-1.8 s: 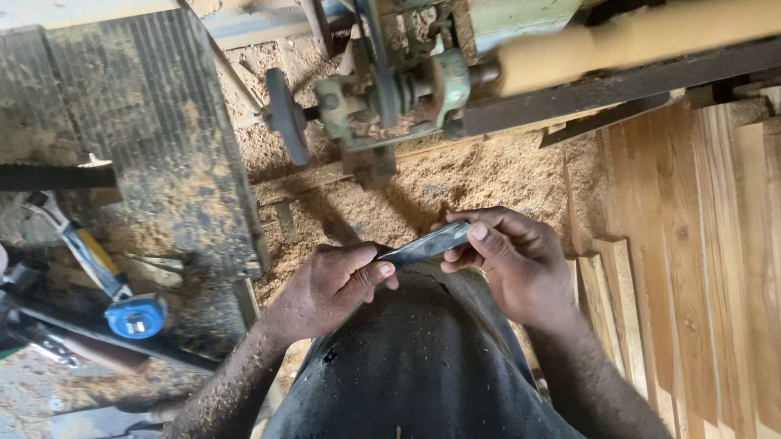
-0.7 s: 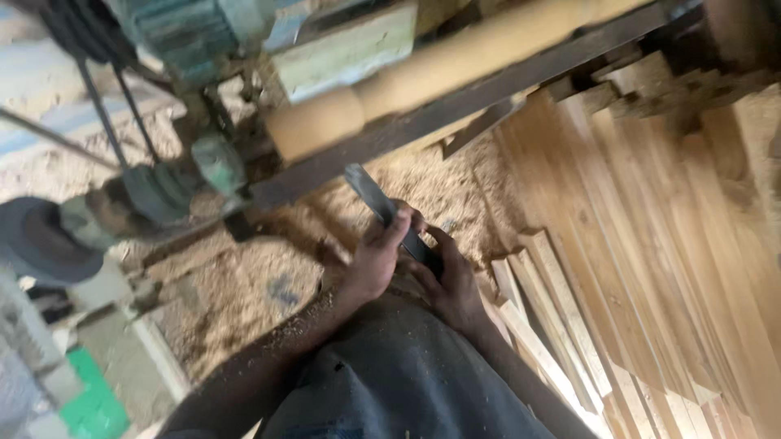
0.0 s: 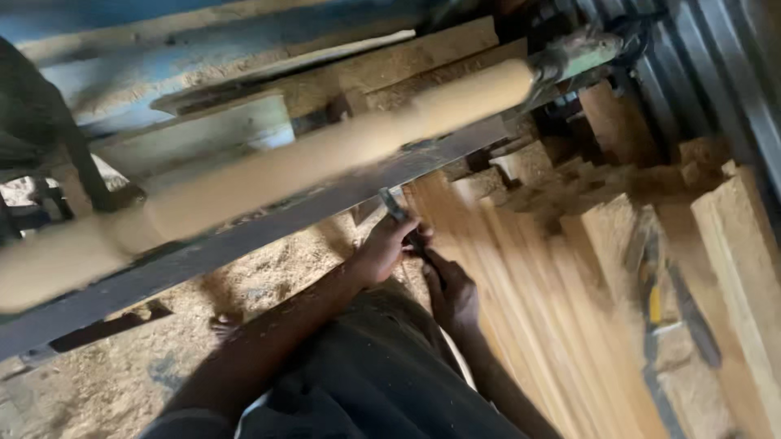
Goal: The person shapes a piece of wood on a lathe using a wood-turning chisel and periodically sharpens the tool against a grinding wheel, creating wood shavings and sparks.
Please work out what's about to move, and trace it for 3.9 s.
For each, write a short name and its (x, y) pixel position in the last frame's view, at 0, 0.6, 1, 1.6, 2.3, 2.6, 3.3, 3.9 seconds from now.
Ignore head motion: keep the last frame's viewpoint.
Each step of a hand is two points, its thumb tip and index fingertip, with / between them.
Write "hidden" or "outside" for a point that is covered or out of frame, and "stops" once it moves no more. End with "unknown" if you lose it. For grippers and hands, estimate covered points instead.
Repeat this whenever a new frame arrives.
dark steel wood-turning chisel: (415, 240) (427, 190) (422, 188) (415, 193) (395, 201) (384, 203) (365, 212) (348, 223)
left hand: (416, 218)/(420, 224) (423, 171)/(426, 178) (412, 172)/(420, 175) (408, 176)/(407, 179) (387, 184)/(395, 188) (373, 186)/(383, 189) (357, 192)/(363, 198) (339, 203)/(346, 209)
right hand: (426, 268)/(431, 249) (447, 205)/(445, 190) (441, 200)/(437, 185) (432, 209)/(428, 193) (411, 217)/(410, 204) (401, 221)/(400, 204) (380, 231)/(377, 214) (359, 242)/(357, 225)

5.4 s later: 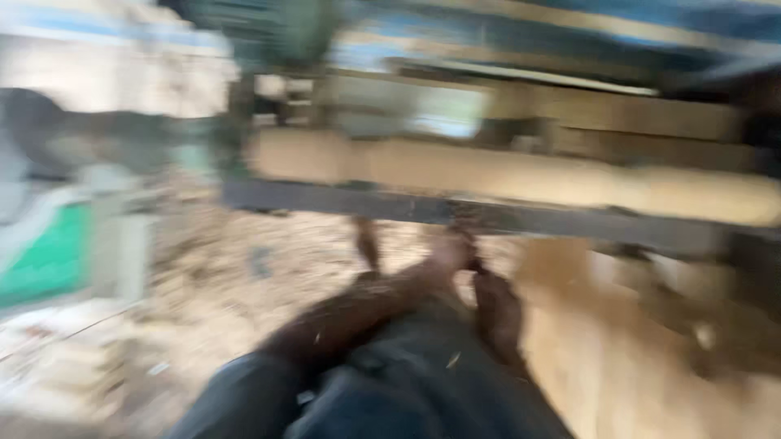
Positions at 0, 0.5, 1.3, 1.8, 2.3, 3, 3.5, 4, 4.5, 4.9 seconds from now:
dark steel wood-turning chisel: (470, 256) (406, 242) (392, 242) (386, 247) (384, 249) (360, 264) (359, 255) (370, 252) (386, 250) (404, 250)
left hand: (464, 221)/(468, 226) (413, 214)/(420, 221) (392, 211)/(403, 228) (376, 216)/(390, 224) (389, 216)/(391, 236) (357, 243)/(378, 248) (362, 225)/(367, 244) (378, 224)/(381, 242) (395, 223)/(395, 238) (414, 222)/(416, 237)
right hand: (446, 276)/(445, 263) (412, 268)/(413, 245) (392, 269)/(396, 254) (386, 274)/(385, 263) (386, 273)/(392, 251) (354, 287)/(351, 277) (348, 280)/(352, 277) (349, 277)/(361, 265) (374, 275)/(381, 269) (395, 274)/(393, 275)

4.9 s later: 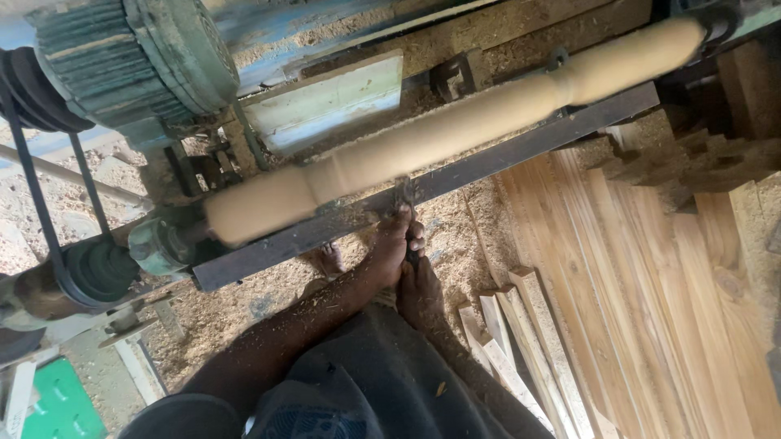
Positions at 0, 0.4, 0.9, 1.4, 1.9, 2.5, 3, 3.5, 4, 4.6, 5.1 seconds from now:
dark steel wood-turning chisel: (409, 237) (424, 229) (437, 220) (448, 219) (455, 215) (479, 205) (491, 199) (501, 192) (519, 185) (532, 180) (534, 179)
left hand: (407, 207)/(415, 220) (421, 198)/(430, 214) (437, 192)/(442, 205) (445, 188)/(451, 202) (457, 182)/(462, 200) (483, 171)/(492, 183) (498, 164)/(500, 179) (503, 163)/(511, 174) (525, 152)/(531, 169) (531, 152)/(539, 162) (533, 152)/(542, 161)
right hand: (409, 263)/(408, 264) (424, 252)/(424, 255) (436, 242)/(434, 242) (444, 238)/(446, 241) (451, 236)/(448, 238) (473, 229)/(469, 223) (486, 224)/(480, 226) (496, 214)/(497, 203) (516, 208)/(513, 206) (532, 201)/(528, 189) (531, 202)/(522, 210)

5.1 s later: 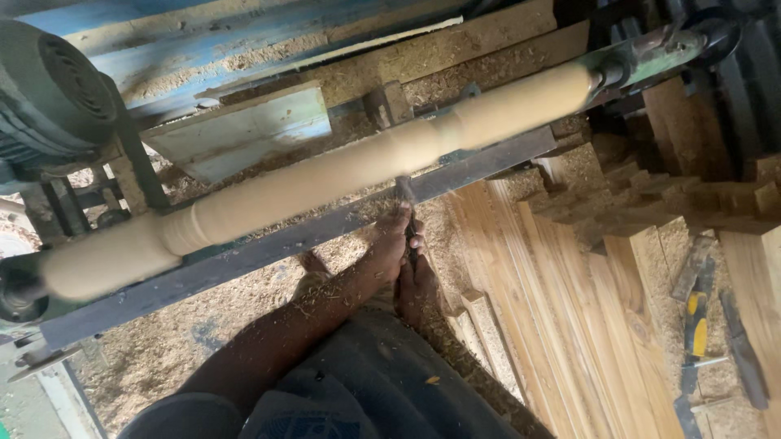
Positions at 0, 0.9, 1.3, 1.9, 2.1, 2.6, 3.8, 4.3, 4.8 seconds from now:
dark steel wood-turning chisel: (410, 235) (420, 229) (427, 228) (432, 226) (434, 225) (448, 222) (442, 220) (436, 222) (429, 227)
left hand: (405, 210)/(416, 218) (420, 200)/(430, 217) (421, 200)/(433, 205) (428, 202)/(440, 213) (431, 197)/(440, 208) (447, 198)/(452, 210) (427, 216)/(446, 200) (410, 222)/(435, 202) (398, 218)/(434, 205)
right hand: (408, 260)/(404, 265) (418, 257)/(418, 258) (422, 249)/(419, 252) (428, 249)/(424, 260) (430, 248)/(427, 259) (459, 248)/(471, 238) (464, 242)/(457, 236) (459, 240)/(442, 248) (444, 250)/(447, 237)

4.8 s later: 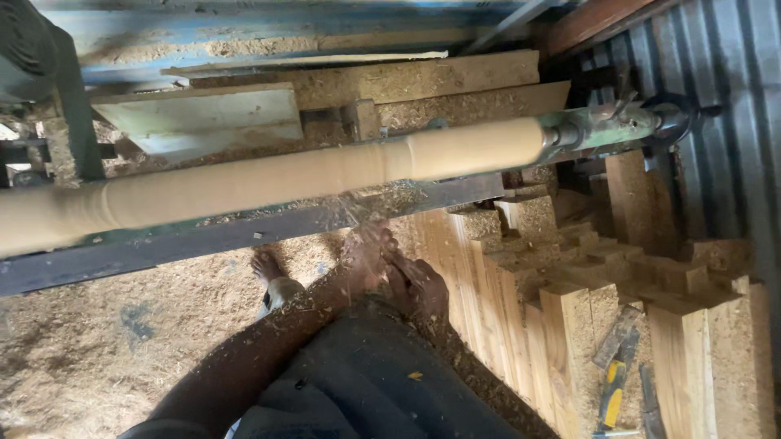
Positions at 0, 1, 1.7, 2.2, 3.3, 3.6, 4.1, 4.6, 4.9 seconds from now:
dark steel wood-turning chisel: (382, 245) (358, 249) (332, 253) (318, 260) (294, 264) (285, 269) (270, 271) (262, 272) (258, 274)
left hand: (352, 232)/(390, 225) (346, 235)/(379, 226) (328, 239)/(362, 230) (314, 244)/(349, 235) (288, 254)/(324, 244) (282, 256)/(319, 246) (270, 260)/(308, 250) (256, 262)/(296, 251) (252, 263)/(291, 252)
right hand: (393, 271)/(400, 258) (365, 273)/(369, 255) (339, 279)/(342, 261) (321, 287)/(320, 269) (299, 294)/(299, 290) (286, 303)/(285, 284) (259, 302)/(269, 292) stops

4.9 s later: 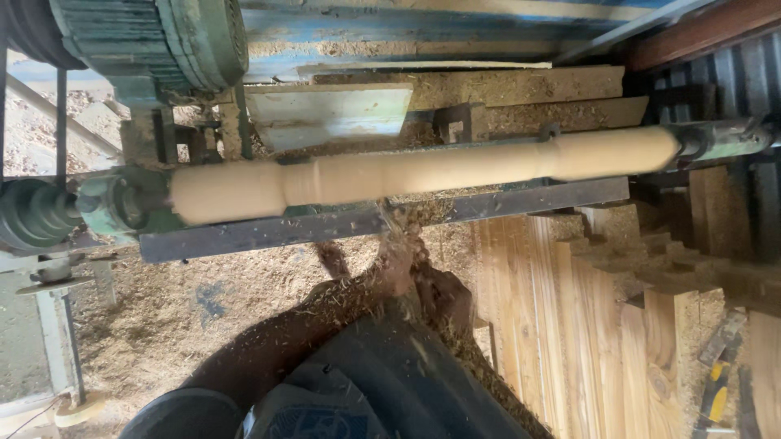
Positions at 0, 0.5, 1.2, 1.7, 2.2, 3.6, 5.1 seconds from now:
dark steel wood-turning chisel: (409, 250) (402, 251) (385, 254) (376, 256) (367, 260) (326, 264) (355, 259)
left hand: (402, 240)/(429, 234) (394, 242)/(422, 234) (382, 247)/(412, 239) (369, 249)/(399, 238) (354, 252)/(385, 239) (314, 242)/(339, 253) (353, 242)/(361, 256)
right hand: (423, 273)/(420, 261) (417, 277)/(411, 266) (397, 278)/(394, 274) (386, 282)/(385, 275) (381, 285)/(368, 307) (320, 294)/(332, 281) (352, 285)/(360, 275)

